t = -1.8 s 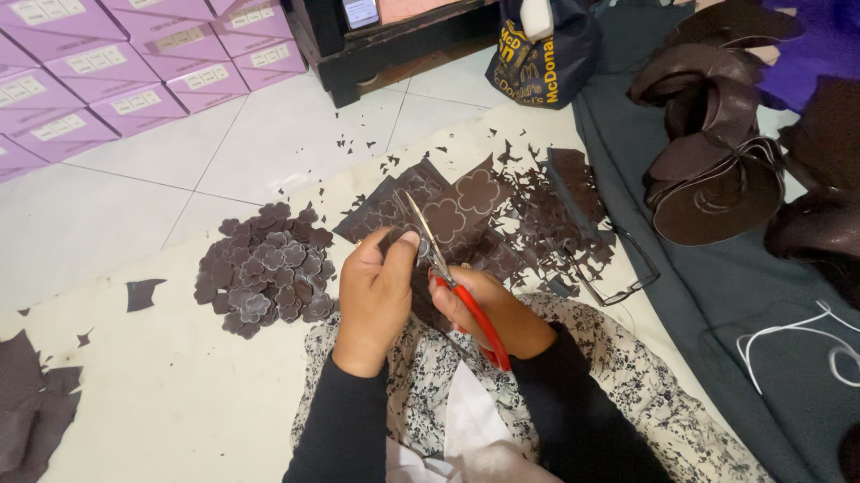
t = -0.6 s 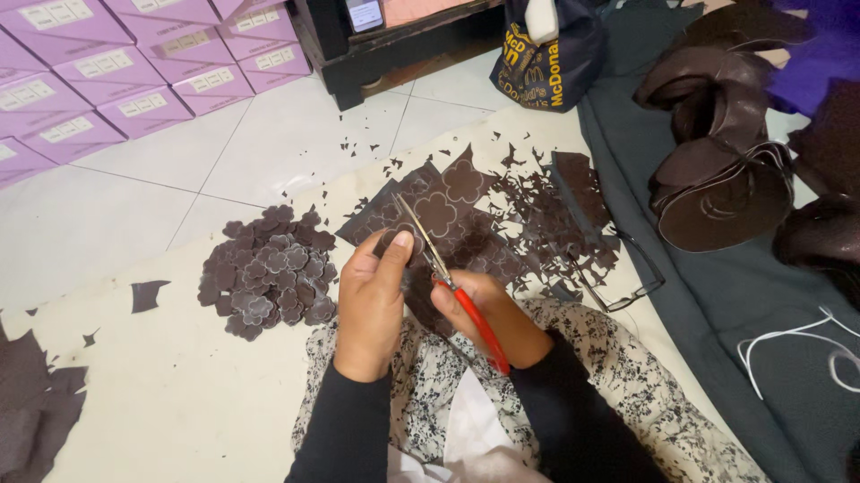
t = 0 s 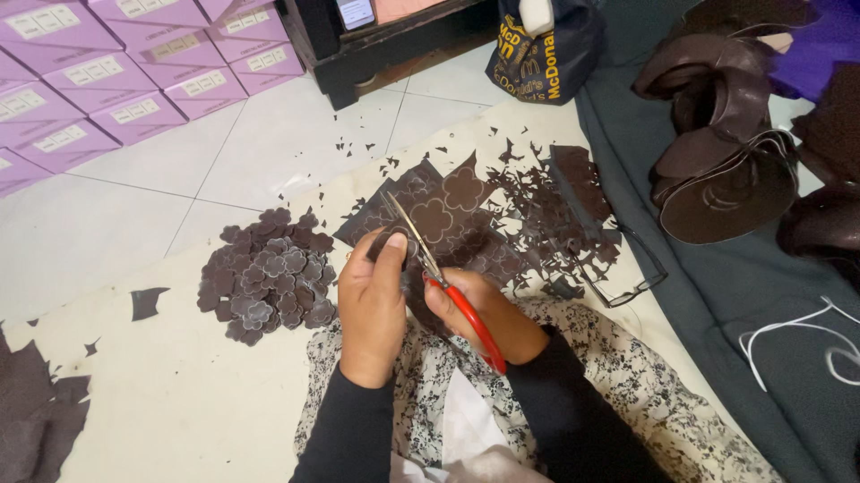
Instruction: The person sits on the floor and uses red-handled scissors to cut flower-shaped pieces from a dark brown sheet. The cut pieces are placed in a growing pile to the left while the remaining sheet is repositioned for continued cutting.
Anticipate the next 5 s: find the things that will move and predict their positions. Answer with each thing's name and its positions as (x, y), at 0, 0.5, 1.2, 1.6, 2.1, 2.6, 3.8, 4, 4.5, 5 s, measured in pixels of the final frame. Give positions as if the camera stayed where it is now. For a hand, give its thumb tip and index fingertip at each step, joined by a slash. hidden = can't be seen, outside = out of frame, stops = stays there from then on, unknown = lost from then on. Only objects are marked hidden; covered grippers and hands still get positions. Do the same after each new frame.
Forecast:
red-handled scissors: (439, 278) (436, 282) (439, 284) (444, 277) (435, 284) (443, 281) (449, 270) (452, 266) (495, 243) (441, 279)
brown strip with traced flower outlines: (437, 212) (424, 207) (432, 222) (446, 213) (444, 230) (453, 234) (461, 226) (458, 249) (453, 300) hidden
small brown flower cutout: hidden hidden hidden hidden hidden hidden (403, 232) (403, 233) (418, 244) (390, 232)
left hand: (395, 242)/(409, 233) (384, 238)/(401, 229) (388, 247)/(398, 238) (405, 240)/(412, 227) (387, 240)/(398, 227) (391, 235)/(401, 221) (410, 238)/(400, 232) (408, 239)/(398, 233) (420, 251)/(416, 241) (387, 235)/(392, 238)
right hand: (426, 290)/(434, 309) (420, 295)/(442, 312) (427, 301)/(445, 316) (428, 284)/(432, 303) (424, 292)/(432, 320) (430, 289)/(447, 320) (439, 276)/(452, 308) (450, 270)/(452, 304) (456, 267)/(472, 262) (419, 304)/(416, 292)

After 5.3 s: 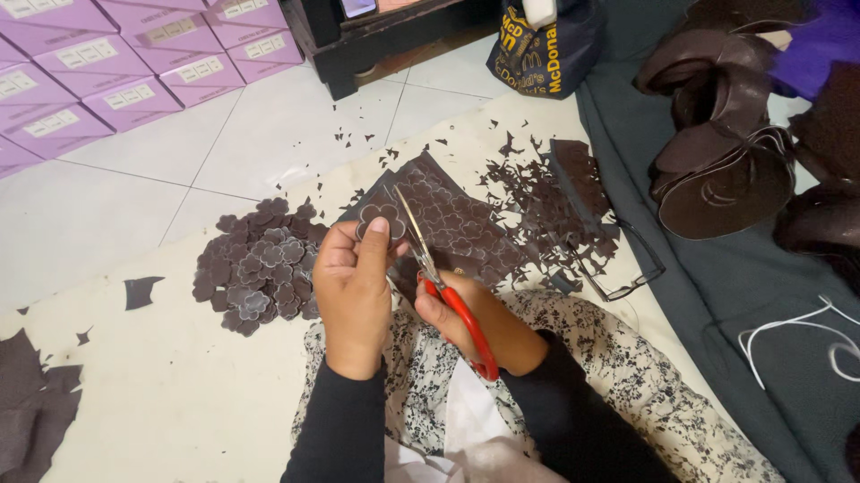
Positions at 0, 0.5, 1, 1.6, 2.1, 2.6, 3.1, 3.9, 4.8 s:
small brown flower cutout: (382, 223) (381, 223) (378, 226) (377, 227) (386, 230) (398, 232) (391, 227) (384, 235) (379, 227)
left hand: (378, 224)/(381, 235) (378, 223)/(384, 236) (383, 226)/(395, 226) (384, 231)/(391, 231) (397, 234)/(399, 247) (402, 231)/(399, 235) (398, 228)/(394, 227) (390, 230)/(391, 231) (381, 229)/(378, 211)
right hand: (416, 298)/(423, 306) (421, 296)/(427, 304) (418, 293)/(422, 304) (427, 297)/(432, 308) (430, 299)/(441, 308) (433, 287)/(440, 303) (430, 277)/(440, 304) (423, 292)/(439, 309) (422, 288)/(429, 301)

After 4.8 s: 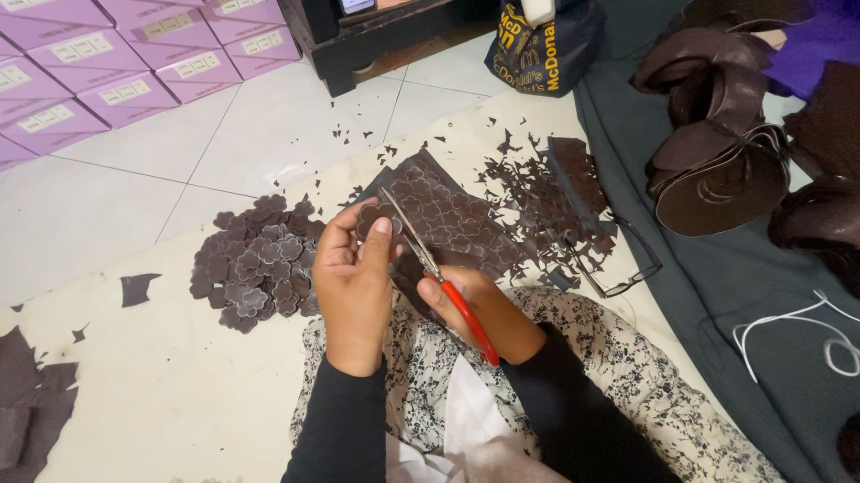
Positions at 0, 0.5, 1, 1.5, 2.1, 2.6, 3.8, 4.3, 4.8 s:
red-handled scissors: (437, 275) (442, 273) (443, 276) (444, 275) (452, 266) (443, 271) (516, 232) (496, 245) (516, 257)
small brown flower cutout: (379, 223) (385, 226) (385, 225) (386, 225) (417, 225) (393, 235) (397, 221) hidden hidden
left hand: (381, 225)/(377, 207) (389, 230)/(373, 203) (391, 233)/(365, 199) (396, 232)/(377, 208) (417, 232)/(404, 238) (395, 226)/(398, 224) (396, 232)/(402, 210) (323, 235)/(299, 250) (455, 272)/(449, 244)
right hand: (422, 284)/(428, 298) (428, 287)/(436, 304) (430, 295)/(448, 306) (430, 290)/(450, 304) (437, 270)/(440, 291) (428, 279)/(446, 300) (506, 230)/(501, 265) (475, 240)/(484, 269) (492, 259)/(504, 284)

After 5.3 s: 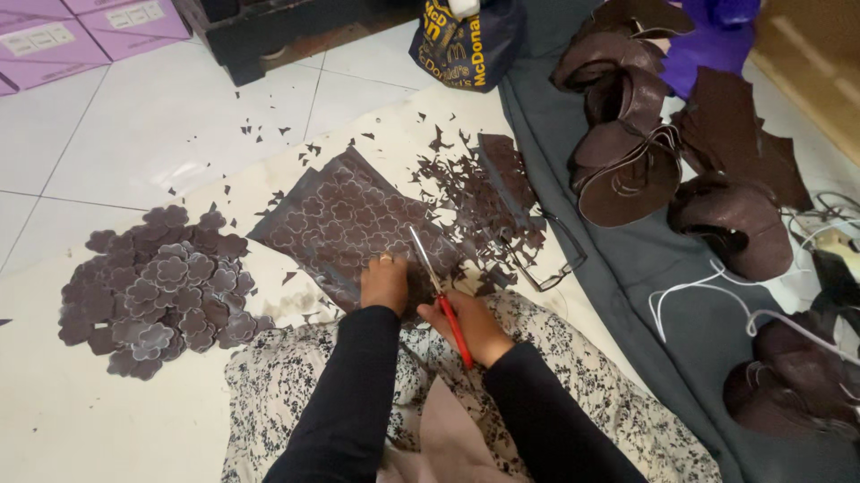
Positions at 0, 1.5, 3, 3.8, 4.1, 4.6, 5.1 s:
red-handled scissors: (439, 293) (490, 295) (432, 258) (409, 287) (410, 288) (408, 291) (405, 293)
brown strip with traced flower outlines: (410, 268) (396, 259) (304, 206) (337, 237) (339, 237) (327, 238) (315, 231)
left hand: (400, 264)/(404, 257) (373, 232)/(382, 228) (343, 205)/(337, 201) (371, 232)/(365, 229) (369, 232)/(365, 230) (358, 231)/(352, 225) (343, 235)/(338, 227)
right hand: (420, 309)/(440, 319) (463, 302)/(456, 328) (391, 283)/(407, 283) (392, 300)/(376, 296) (389, 293)/(375, 299) (394, 301)/(386, 322) (391, 306)/(404, 326)

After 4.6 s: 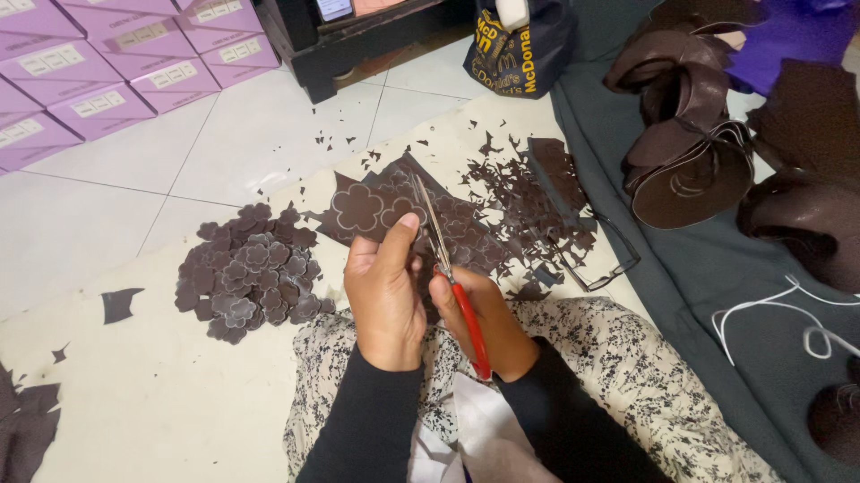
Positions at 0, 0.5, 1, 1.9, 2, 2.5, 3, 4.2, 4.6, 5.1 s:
brown strip with traced flower outlines: (375, 209) (365, 204) (364, 201) (366, 192) (367, 190) (382, 195) (385, 199) (373, 206) (376, 207) (390, 200)
left hand: (406, 219)/(401, 214) (393, 222)/(390, 216) (391, 223)/(385, 218) (384, 224)/(382, 220) (384, 223)/(380, 216) (397, 233)/(368, 208) (399, 238)/(369, 210) (392, 234)/(386, 232) (400, 229)/(392, 230) (375, 225)/(376, 220)
right hand: (436, 281)/(429, 303) (433, 287)/(446, 309) (431, 297)/(441, 311) (431, 296)/(451, 316) (430, 295)/(453, 318) (433, 309)/(449, 316) (434, 303)/(449, 320) (431, 293)/(441, 309) (428, 279)/(438, 302) (422, 296)/(426, 303)

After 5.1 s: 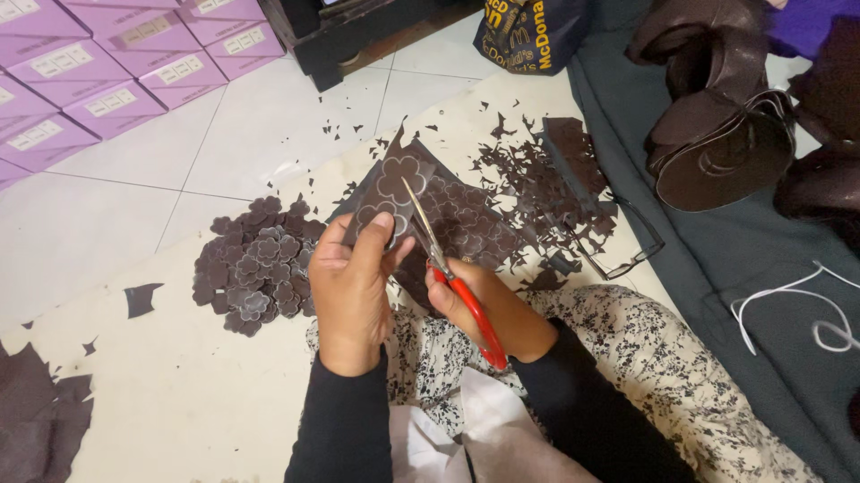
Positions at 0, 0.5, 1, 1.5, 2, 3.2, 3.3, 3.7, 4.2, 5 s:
brown strip with traced flower outlines: (394, 192) (399, 194) (397, 193) (403, 191) (403, 190) (410, 209) (410, 209) (412, 215) (412, 215) (416, 200)
left hand: (378, 218)/(380, 214) (387, 223)/(390, 222) (391, 222)/(392, 217) (398, 222)/(403, 212) (395, 221)/(403, 216) (394, 231)/(402, 227) (394, 232)/(401, 229) (395, 240)/(403, 235) (395, 236)/(400, 233) (404, 228)/(398, 227)
right hand: (427, 290)/(434, 296) (428, 289)/(434, 298) (423, 283)/(437, 300) (428, 288)/(435, 297) (432, 288)/(442, 300) (436, 293)/(465, 304) (435, 293)/(462, 307) (431, 304)/(460, 305) (437, 291)/(462, 307) (432, 283)/(442, 297)

